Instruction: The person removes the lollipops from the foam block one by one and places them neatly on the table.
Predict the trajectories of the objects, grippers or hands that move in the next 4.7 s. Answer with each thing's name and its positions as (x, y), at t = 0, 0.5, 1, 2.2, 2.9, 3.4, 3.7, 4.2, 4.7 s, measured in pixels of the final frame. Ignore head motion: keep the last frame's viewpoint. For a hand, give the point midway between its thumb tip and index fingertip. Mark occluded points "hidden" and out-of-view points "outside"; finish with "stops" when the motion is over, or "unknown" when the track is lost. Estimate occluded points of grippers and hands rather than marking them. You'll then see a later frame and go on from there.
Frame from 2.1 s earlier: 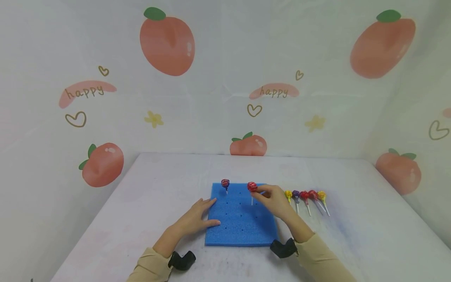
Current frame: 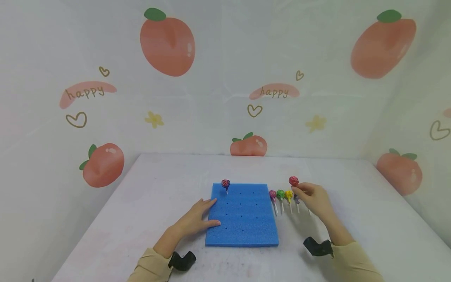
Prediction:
red lollipop: (294, 183) (305, 182) (312, 182) (328, 185) (332, 190) (332, 193) (332, 192) (332, 194) (330, 196)
right hand: (292, 190) (304, 189) (313, 189) (330, 191) (335, 197) (334, 199) (334, 200) stops

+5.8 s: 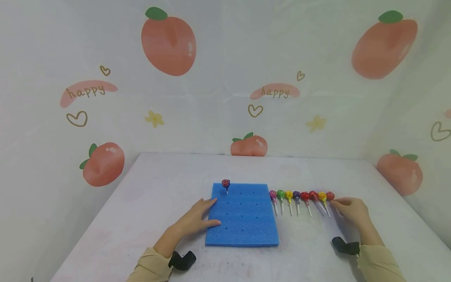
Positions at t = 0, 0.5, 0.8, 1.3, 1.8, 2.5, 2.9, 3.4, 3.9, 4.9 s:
purple lollipop: (226, 184) (226, 184) (226, 184) (226, 184) (226, 184) (226, 184) (226, 184) (226, 184) (226, 182) (238, 180)
right hand: (334, 204) (336, 201) (337, 195) (315, 184) (283, 183) (244, 188) (232, 189) (225, 190) (222, 187) (235, 186)

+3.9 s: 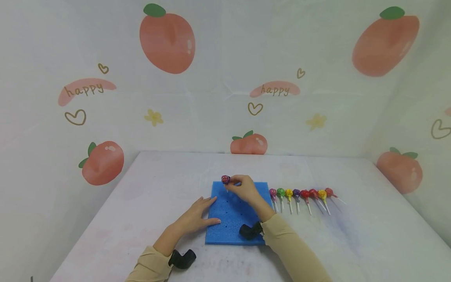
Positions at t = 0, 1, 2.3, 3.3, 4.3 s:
purple lollipop: (225, 181) (237, 178) (261, 179) (284, 179) (313, 179)
right hand: (222, 186) (235, 185) (259, 186) (282, 186) (313, 186)

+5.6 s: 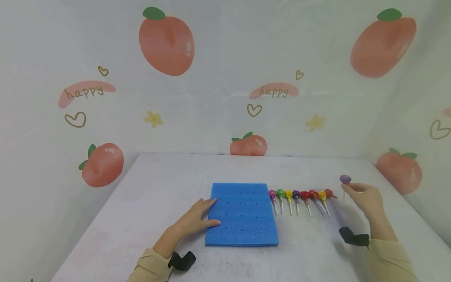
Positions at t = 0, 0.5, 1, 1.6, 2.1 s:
purple lollipop: (345, 180) (348, 185) (343, 190) (340, 193) hidden
right hand: (348, 187) (351, 191) (346, 197) (342, 200) unknown

